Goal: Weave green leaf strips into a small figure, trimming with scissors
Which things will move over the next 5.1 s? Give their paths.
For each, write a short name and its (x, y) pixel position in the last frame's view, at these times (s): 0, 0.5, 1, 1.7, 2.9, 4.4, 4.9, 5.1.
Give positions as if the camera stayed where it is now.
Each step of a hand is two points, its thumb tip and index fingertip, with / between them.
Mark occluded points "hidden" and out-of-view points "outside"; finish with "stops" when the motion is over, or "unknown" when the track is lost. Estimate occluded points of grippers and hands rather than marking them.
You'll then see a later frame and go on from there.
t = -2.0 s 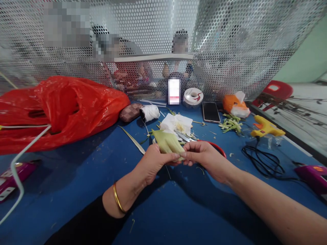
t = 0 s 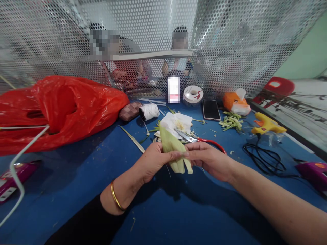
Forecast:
large green husk leaf: (172, 146) (171, 142) (168, 143) (172, 145) (174, 153) (167, 159) (169, 156) (170, 155)
narrow green husk strip: hidden hidden hidden hidden hidden (215, 130) (200, 128) (200, 128)
left hand: (187, 154)/(186, 152) (183, 157)/(182, 153) (179, 145)/(177, 144) (182, 152)/(181, 150) (183, 148)/(180, 151) (175, 144)/(172, 146) (174, 140)/(170, 143) (173, 139)/(171, 142)
right hand: (181, 156)/(183, 160) (188, 152)/(194, 161) (182, 160)/(187, 167) (183, 151)/(183, 158) (179, 152)/(180, 159) (211, 116)/(214, 121) (170, 173)/(173, 175) (171, 174)/(175, 177)

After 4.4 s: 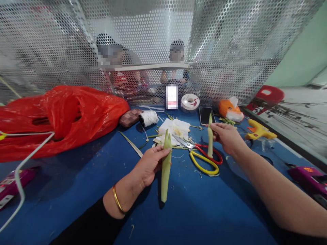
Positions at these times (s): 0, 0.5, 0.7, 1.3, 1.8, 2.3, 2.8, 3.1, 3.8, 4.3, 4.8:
large green husk leaf: (166, 165) (167, 161) (169, 160) (177, 178) (185, 160) (180, 181) (181, 184) (179, 185) (176, 183) (177, 184) (175, 178)
narrow green husk strip: (210, 136) (196, 135) stops
left hand: (173, 150)/(170, 152) (172, 146)/(169, 149) (171, 144)/(170, 148) (186, 163)/(182, 161) (188, 178)/(183, 174) (181, 151)/(178, 157) (179, 150)/(178, 157) (181, 153)/(178, 159) (180, 152)/(176, 158) (180, 153)/(175, 159) (177, 150)/(176, 156)
right hand: (207, 123)/(209, 128) (169, 178)/(171, 180) (169, 179)/(174, 182) (182, 152)/(185, 154) (192, 138)/(195, 141) (177, 157)/(181, 160) (177, 157)/(180, 161) (176, 157)/(182, 161) (175, 159)/(179, 160) (176, 160)/(181, 162) (174, 164)/(179, 164)

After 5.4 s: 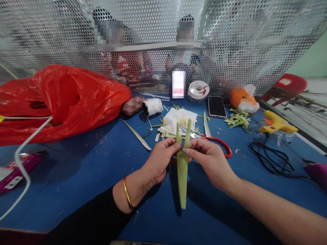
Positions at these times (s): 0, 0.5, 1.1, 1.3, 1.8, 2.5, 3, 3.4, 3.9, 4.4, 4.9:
large green husk leaf: (182, 167) (181, 164) (184, 155) (184, 154) (180, 149) (180, 147) (179, 141) (175, 136) (177, 134) (176, 132) (170, 131)
left hand: (186, 143)/(183, 146) (182, 140)/(180, 146) (187, 144)/(188, 147) (187, 144)/(185, 147) (184, 141)/(182, 144) (185, 140)/(185, 145) (186, 143)/(185, 146) (183, 141)/(181, 144) (186, 142)/(183, 145) (185, 140)/(181, 145) (178, 137)/(177, 140)
right hand: (183, 151)/(186, 151) (181, 155)/(186, 155) (184, 148)/(187, 149) (184, 148)/(188, 150) (180, 155)/(185, 154) (181, 153)/(186, 152) (182, 152)/(186, 150) (179, 157)/(182, 153) (181, 152)/(185, 149) (179, 157)/(183, 153) (182, 162)/(186, 160)

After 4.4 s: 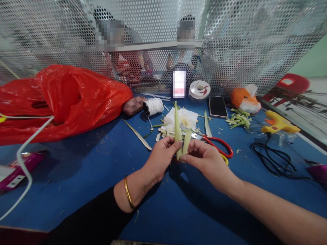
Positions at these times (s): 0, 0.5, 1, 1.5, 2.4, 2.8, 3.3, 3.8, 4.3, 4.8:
large green husk leaf: (177, 132) (171, 131) (176, 132) (189, 139) (186, 142) (186, 141) (186, 141) (187, 140) (185, 133) (183, 140)
curved green husk strip: hidden (187, 146) (213, 113) (217, 118) stops
left hand: (186, 140)/(182, 145) (179, 137)/(178, 140) (184, 141)/(178, 145) (195, 153)/(187, 156) (191, 154)/(188, 150) (190, 148)/(185, 149) (188, 149)/(186, 150) (188, 147)/(184, 149) (184, 144)/(182, 145) (186, 141)/(183, 143)
right hand: (180, 157)/(184, 153) (183, 162)/(187, 160) (213, 122)/(215, 119) (186, 145)/(192, 150) (186, 150)/(186, 149) (186, 150)/(188, 151) (185, 148)/(183, 150) (185, 147)/(184, 150) (188, 146)/(187, 148) (182, 154)/(188, 158)

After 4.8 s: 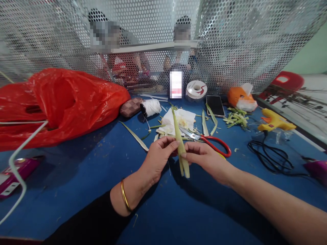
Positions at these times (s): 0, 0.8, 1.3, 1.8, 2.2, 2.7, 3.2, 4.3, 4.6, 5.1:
large green husk leaf: (180, 142) (188, 146) (183, 156) (185, 154) (182, 162) (180, 161) (173, 171) (182, 180) (201, 151) (212, 137)
left hand: (183, 142)/(180, 144) (186, 145)/(185, 146) (186, 145)/(181, 148) (184, 143)/(184, 148) (185, 144)/(181, 149) (186, 144)/(180, 149) (178, 142)/(174, 147) (196, 152)/(193, 156) (205, 164)/(201, 165) (197, 154)/(192, 162)
right hand: (179, 155)/(186, 159) (184, 148)/(180, 149) (181, 147)/(186, 158) (184, 149)/(181, 154) (182, 148)/(183, 158) (183, 150)/(181, 156) (209, 151)/(214, 165) (187, 146)/(188, 151) (209, 122)/(205, 127) (246, 105)/(240, 108)

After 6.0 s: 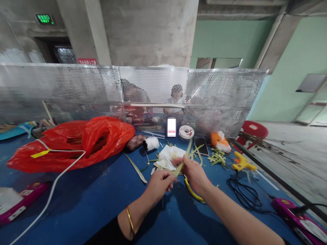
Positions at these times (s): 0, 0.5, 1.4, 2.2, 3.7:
large green husk leaf: (181, 165) (165, 151) (148, 144) (154, 146) (163, 148)
red and yellow scissors: (190, 184) (190, 184) (195, 173) (183, 192) (183, 192)
stained white tissue: (170, 157) (170, 157) (170, 157) hidden (169, 168)
left hand: (178, 176)/(176, 183) (165, 164)/(165, 168) (153, 155)/(152, 159) (157, 159)/(156, 161) (165, 160)/(165, 162)
right hand: (182, 155)/(176, 162) (189, 167)/(192, 166) (197, 179)/(192, 166) unknown

